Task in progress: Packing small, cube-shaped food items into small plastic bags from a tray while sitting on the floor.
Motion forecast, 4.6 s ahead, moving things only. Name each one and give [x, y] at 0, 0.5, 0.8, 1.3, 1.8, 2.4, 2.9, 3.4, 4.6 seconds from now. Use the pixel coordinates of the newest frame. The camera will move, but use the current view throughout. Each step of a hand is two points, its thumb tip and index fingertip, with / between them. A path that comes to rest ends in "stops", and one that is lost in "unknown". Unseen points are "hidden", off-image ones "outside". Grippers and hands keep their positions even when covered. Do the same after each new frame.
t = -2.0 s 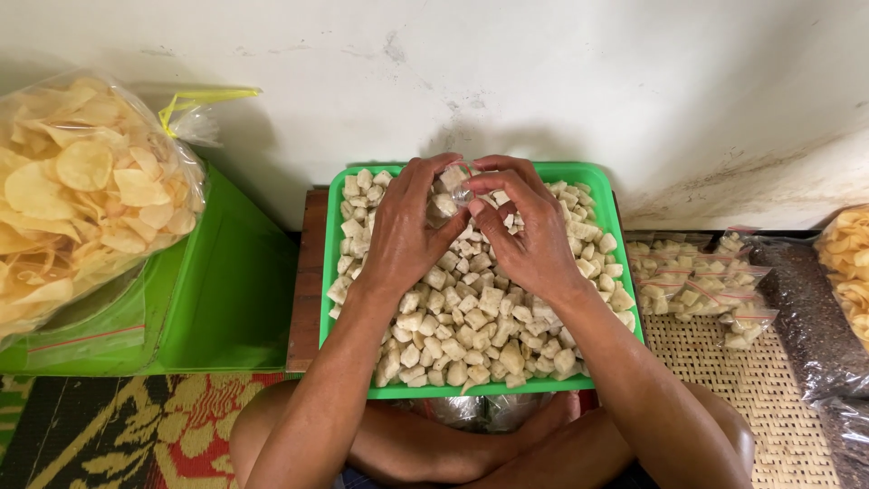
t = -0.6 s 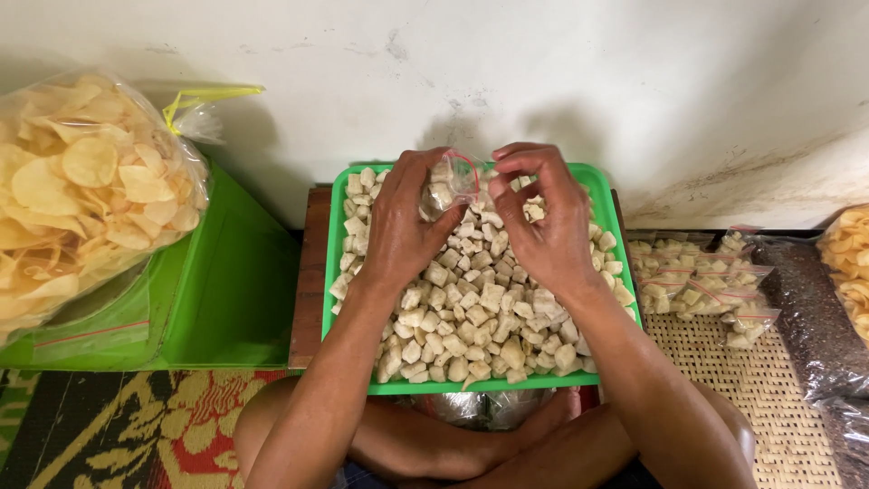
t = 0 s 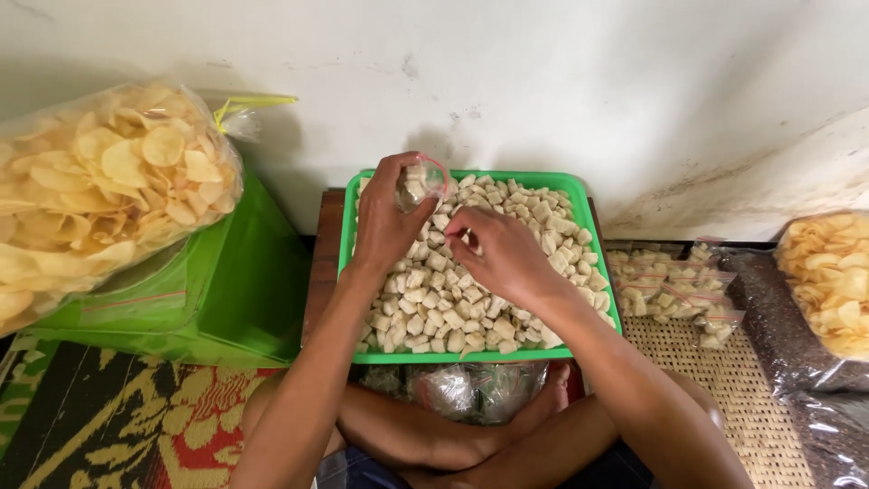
small clear zip bag with red strip: [421, 183] [409, 210] [397, 227] [427, 242] [433, 217] [437, 199] [428, 193] [436, 194] [443, 195]
left hand: [433, 196]/[419, 160] [431, 222]/[400, 180] [424, 241]/[385, 198] [444, 263]/[417, 219] [452, 230]/[430, 189] [427, 174]/[430, 164] [420, 162]/[420, 158] [435, 183]/[426, 171] [432, 178]/[426, 175]
right hand: [454, 242]/[456, 236] [439, 259]/[441, 250] [453, 243]/[451, 227] [458, 238]/[462, 217] [458, 207]/[450, 210] [461, 179]/[452, 180] [442, 178]/[436, 180] [455, 166]/[447, 167] [464, 171]/[467, 176]

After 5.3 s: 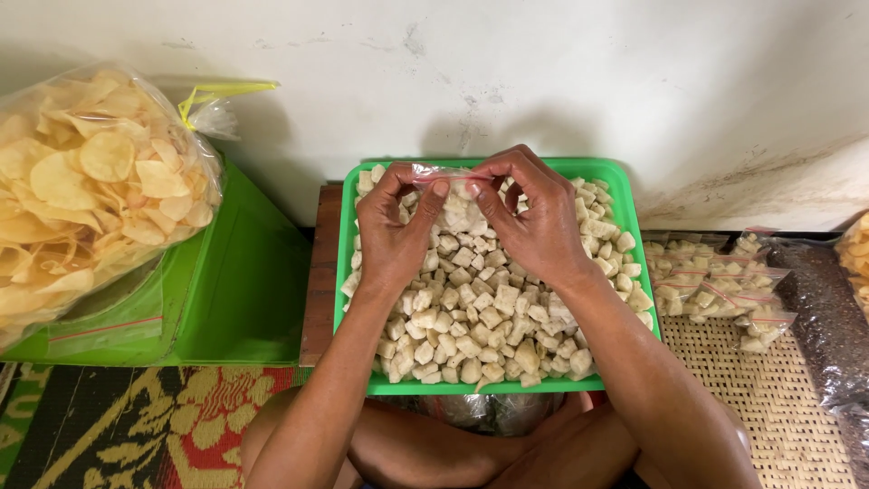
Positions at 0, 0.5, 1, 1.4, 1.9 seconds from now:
left hand: [446, 181]/[444, 179] [440, 179]/[438, 177] [429, 173]/[430, 173] [436, 179]/[437, 176] [454, 191]/[454, 185]

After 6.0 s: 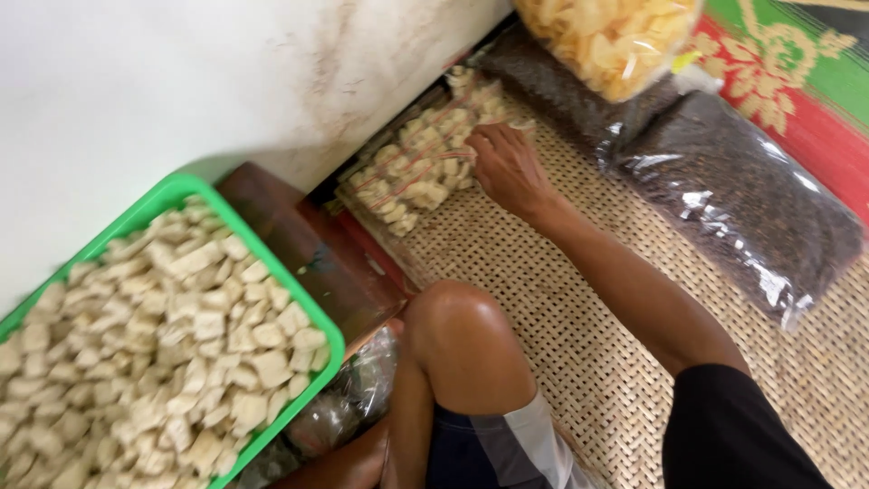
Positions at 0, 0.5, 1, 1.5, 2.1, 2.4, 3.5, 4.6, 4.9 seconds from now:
small clear zip bag with red strip: [478, 153] [455, 160] stops
small clear zip bag with red strip: hidden hidden hidden hidden hidden hidden [27, 406] [9, 350] [19, 360]
right hand: [481, 156]/[470, 142] [307, 237]/[287, 227] [97, 376]/[68, 378] [77, 398]/[51, 402] [97, 379]/[74, 384] [103, 374]/[78, 379] [19, 352]/[84, 331] [36, 367]/[43, 357] [55, 371]/[47, 362]

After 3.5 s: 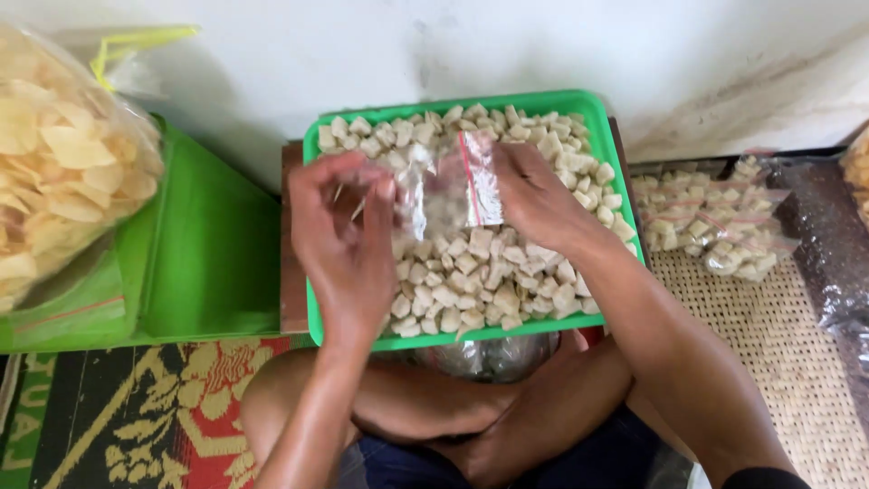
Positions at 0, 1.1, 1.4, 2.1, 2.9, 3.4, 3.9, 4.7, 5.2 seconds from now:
small clear zip bag with red strip: [451, 185] [449, 143] [442, 154] [447, 145] [454, 144] [447, 145] [446, 148] [437, 169] [433, 173]
left hand: [388, 189]/[357, 162] [445, 170]/[432, 149] [434, 163]/[431, 162] [419, 164]/[424, 170] [440, 170]/[429, 153] [427, 162]/[432, 161] [424, 170]/[427, 168] [420, 179]/[421, 178] [418, 177]/[415, 169]
right hand: [478, 150]/[457, 165] [440, 165]/[443, 162] [437, 176]/[441, 167] [447, 167]/[449, 166] [440, 174]/[449, 168] [435, 174]/[447, 172] [446, 168]/[446, 170] [455, 161]/[455, 166] [449, 170]/[453, 169]

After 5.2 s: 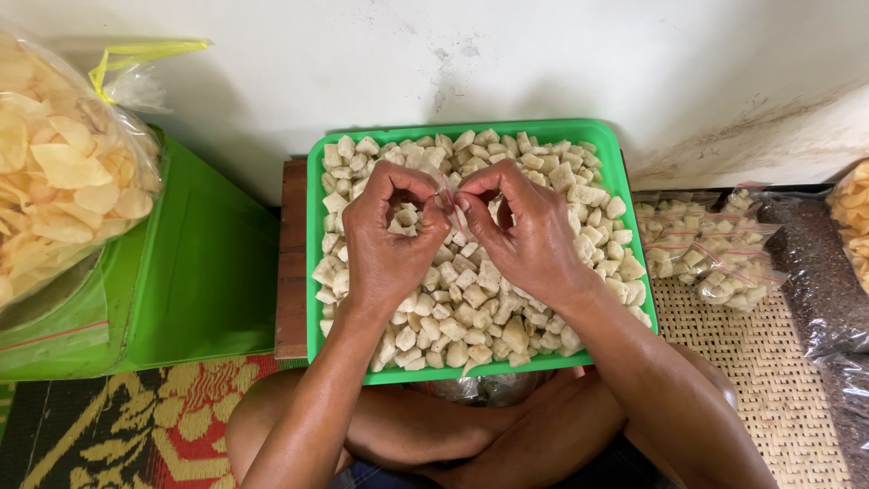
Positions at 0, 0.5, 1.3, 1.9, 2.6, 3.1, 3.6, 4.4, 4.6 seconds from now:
small clear zip bag with red strip: [449, 197] [460, 189] [444, 218] [451, 226] [431, 195] [363, 167] [347, 176] [401, 163] [416, 158]
left hand: [434, 200]/[433, 194] [440, 200]/[425, 189] [463, 245]/[467, 157] [470, 248]/[473, 186] [452, 215]/[436, 162] [397, 181]/[359, 128] [380, 178]/[347, 137] [434, 167]/[403, 127] [452, 171]/[422, 121]
right hand: [466, 194]/[471, 194] [474, 196]/[473, 198] [455, 232]/[458, 218] [482, 225]/[458, 248] [466, 346]/[443, 268] [440, 277]/[432, 224] [403, 286]/[398, 256] [487, 236]/[520, 174] [472, 227]/[476, 167]

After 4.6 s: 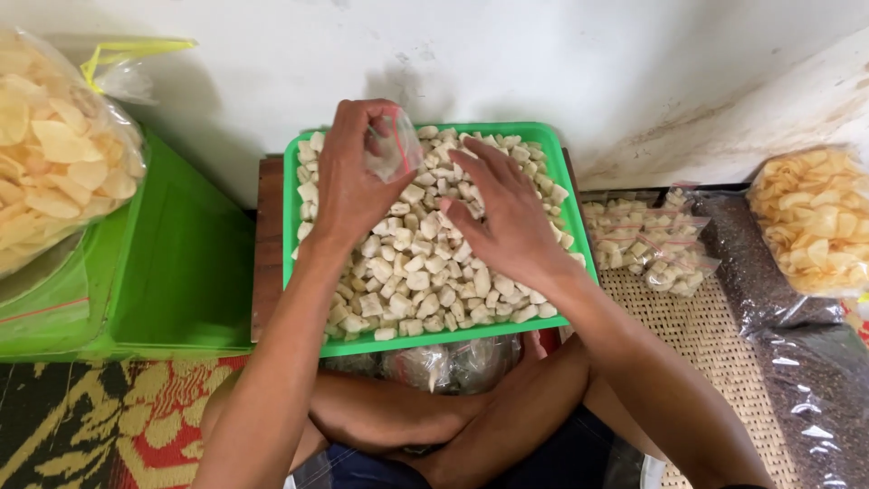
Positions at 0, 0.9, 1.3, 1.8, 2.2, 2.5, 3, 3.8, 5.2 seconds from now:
small clear zip bag with red strip: [391, 144] [393, 160] [385, 171] [388, 174] [394, 176] [398, 180] [404, 186] [404, 182] [409, 161]
small handful of pale food cubes: hidden hidden [432, 209] [427, 184] [421, 180] [416, 183] [405, 181] hidden hidden
left hand: [424, 156]/[396, 109] [421, 178]/[390, 104] [421, 169]/[382, 125] [383, 168]/[381, 130] [396, 182]/[394, 139] [414, 193]/[398, 145] [415, 188]/[402, 153] [428, 186]/[414, 131] [405, 161]/[399, 162]
right hand: [443, 206]/[445, 154] [424, 236]/[420, 218] [420, 219]/[414, 207] [438, 191]/[438, 176] [434, 183]/[431, 175] [437, 187]/[428, 175] [418, 185]/[413, 178] [383, 190]/[397, 185] [418, 156]/[420, 159]

